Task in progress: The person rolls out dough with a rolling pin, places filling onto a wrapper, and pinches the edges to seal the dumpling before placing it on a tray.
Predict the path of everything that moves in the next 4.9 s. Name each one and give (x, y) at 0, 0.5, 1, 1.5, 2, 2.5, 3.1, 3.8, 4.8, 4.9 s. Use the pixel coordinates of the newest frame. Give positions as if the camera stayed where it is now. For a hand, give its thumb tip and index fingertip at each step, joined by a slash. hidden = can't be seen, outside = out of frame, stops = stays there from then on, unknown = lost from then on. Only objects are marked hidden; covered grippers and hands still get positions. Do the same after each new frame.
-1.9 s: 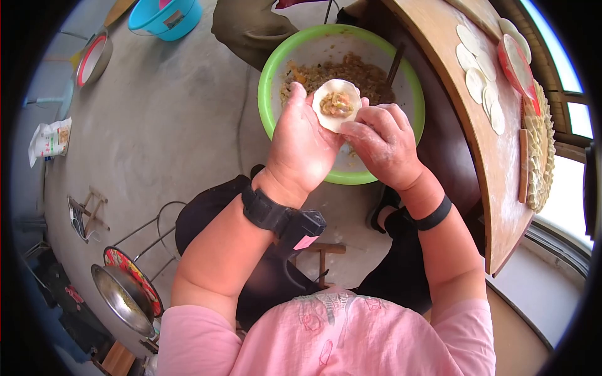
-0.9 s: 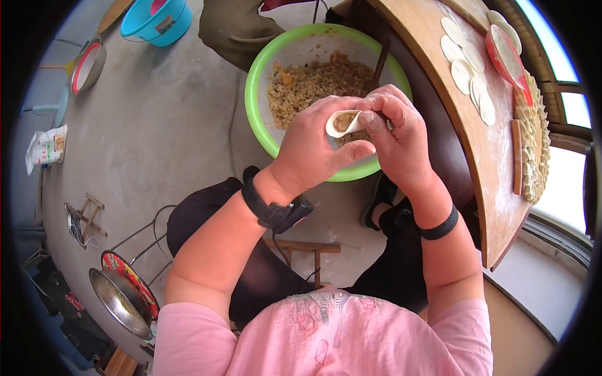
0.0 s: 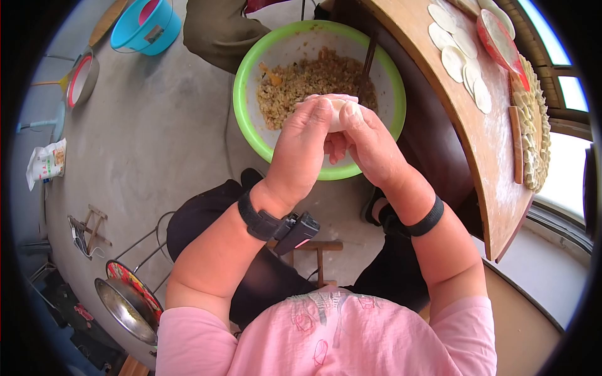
white dumpling: (338, 115) (335, 127) (340, 147) (348, 145) (337, 136) (493, 102) (543, 142) (535, 137) hidden hidden
white dumpling wrapper / dumpling: hidden hidden hidden hidden hidden (484, 97) (484, 97) (484, 97) (485, 84) (373, 109)
left hand: (323, 98)/(353, 105) (325, 98)/(357, 111) (332, 125)/(358, 127) (331, 116)/(364, 117) (291, 84)/(345, 94) (322, 92)/(358, 107) (371, 97)/(393, 126) (389, 99)/(403, 128) (334, 86)/(377, 107) (318, 86)/(370, 102)
right hand: (343, 98)/(312, 112) (334, 100)/(321, 134) (345, 123)/(311, 131) (354, 120)/(318, 128) (347, 137)/(343, 115) (501, 105)/(503, 105) (549, 144)/(548, 140) (540, 138)/(539, 138) (472, 92)/(464, 90) (423, 102)/(416, 97)

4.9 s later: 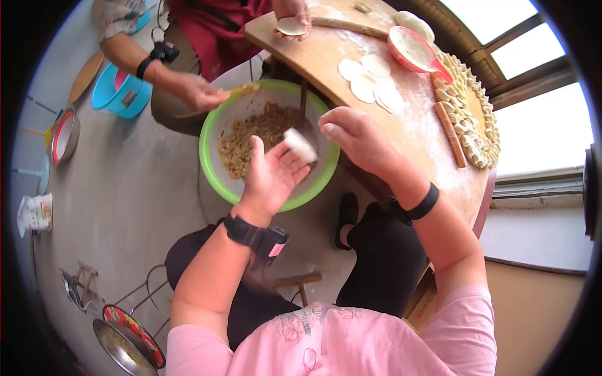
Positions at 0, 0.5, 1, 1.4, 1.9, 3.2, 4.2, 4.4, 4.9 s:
white dumpling wrapper / dumpling: (300, 145) (234, 152) (235, 152) (218, 150) (228, 154) (246, 148) stops
metal spoon: hidden (284, 156) (291, 179) (274, 187) (261, 158) (263, 140) (257, 150) (258, 141) (256, 150)
left hand: (255, 136)/(296, 140) (220, 145)/(233, 137) (220, 146)/(234, 138) (207, 146)/(216, 137) (213, 149)/(226, 138) (226, 141)/(244, 129) (228, 142)/(245, 131) (232, 143)/(248, 132) (225, 143)/(242, 132)
right hand: (325, 128)/(323, 126) (304, 161)/(299, 158) (311, 173)/(305, 174) (300, 180)/(287, 183) (292, 162)/(281, 159) (303, 149)/(284, 141) (299, 152)/(283, 145) stops

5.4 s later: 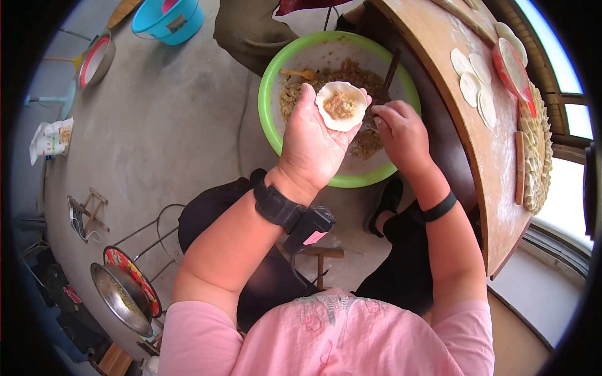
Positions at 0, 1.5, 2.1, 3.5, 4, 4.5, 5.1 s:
white dumpling wrapper / dumpling: (340, 105) (364, 135) (358, 119) (370, 119) (366, 139) (368, 158) (371, 149)
metal spoon: (371, 117) hidden hidden hidden hidden (396, 140) (396, 140)
left hand: (302, 84)/(350, 83) (401, 150)/(382, 112) (328, 111)/(358, 101) (346, 97)/(375, 93) (367, 108)/(389, 128) (364, 134)/(389, 145) (339, 89)/(389, 113)
right hand: (380, 123)/(376, 109) (376, 124)/(382, 120) (371, 140)/(379, 116) (394, 104)/(356, 116) (373, 110)/(351, 147) (374, 136)/(342, 141) (397, 126)/(349, 147)

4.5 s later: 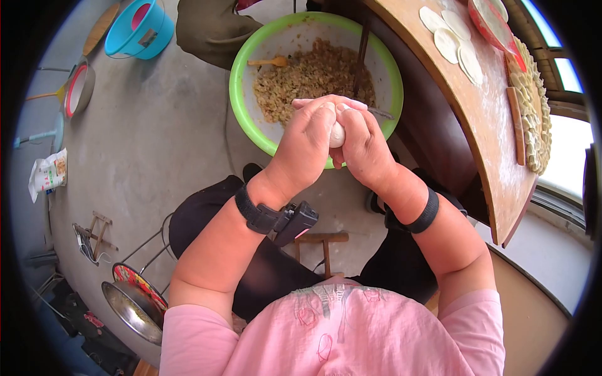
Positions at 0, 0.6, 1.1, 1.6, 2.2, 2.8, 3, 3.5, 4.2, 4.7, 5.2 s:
white dumpling wrapper / dumpling: (337, 132) (340, 121) (333, 134) (471, 87) (477, 90) (551, 131) (542, 129) (539, 134) hidden hidden hidden
round white dumpling wrapper: hidden hidden hidden (472, 64) (472, 64) (472, 64) (472, 64) (472, 64) (469, 58) (482, 57) (301, 100)
metal spoon: (379, 113) (379, 113) (379, 113) (379, 113) (379, 113) (379, 113) (379, 113) (379, 113) (379, 113) (379, 113) (357, 105)
left hand: (327, 107)/(359, 114) (285, 65)/(356, 81) (291, 64)/(343, 87) (310, 70)/(358, 98) (352, 80)/(379, 113) (384, 86)/(401, 119) (386, 83)/(402, 115) (390, 84)/(405, 116) (380, 86)/(400, 117) (341, 80)/(377, 99) (290, 91)/(301, 78)
right hand: (339, 107)/(307, 119) (363, 92)/(318, 125) (343, 138)/(335, 124) (480, 83)/(475, 82) (486, 92)/(482, 91) (555, 132)/(553, 131) (547, 130)/(546, 128) (543, 131)/(541, 130) (477, 74)/(473, 73) (489, 56)/(479, 54) (376, 113)/(372, 106)

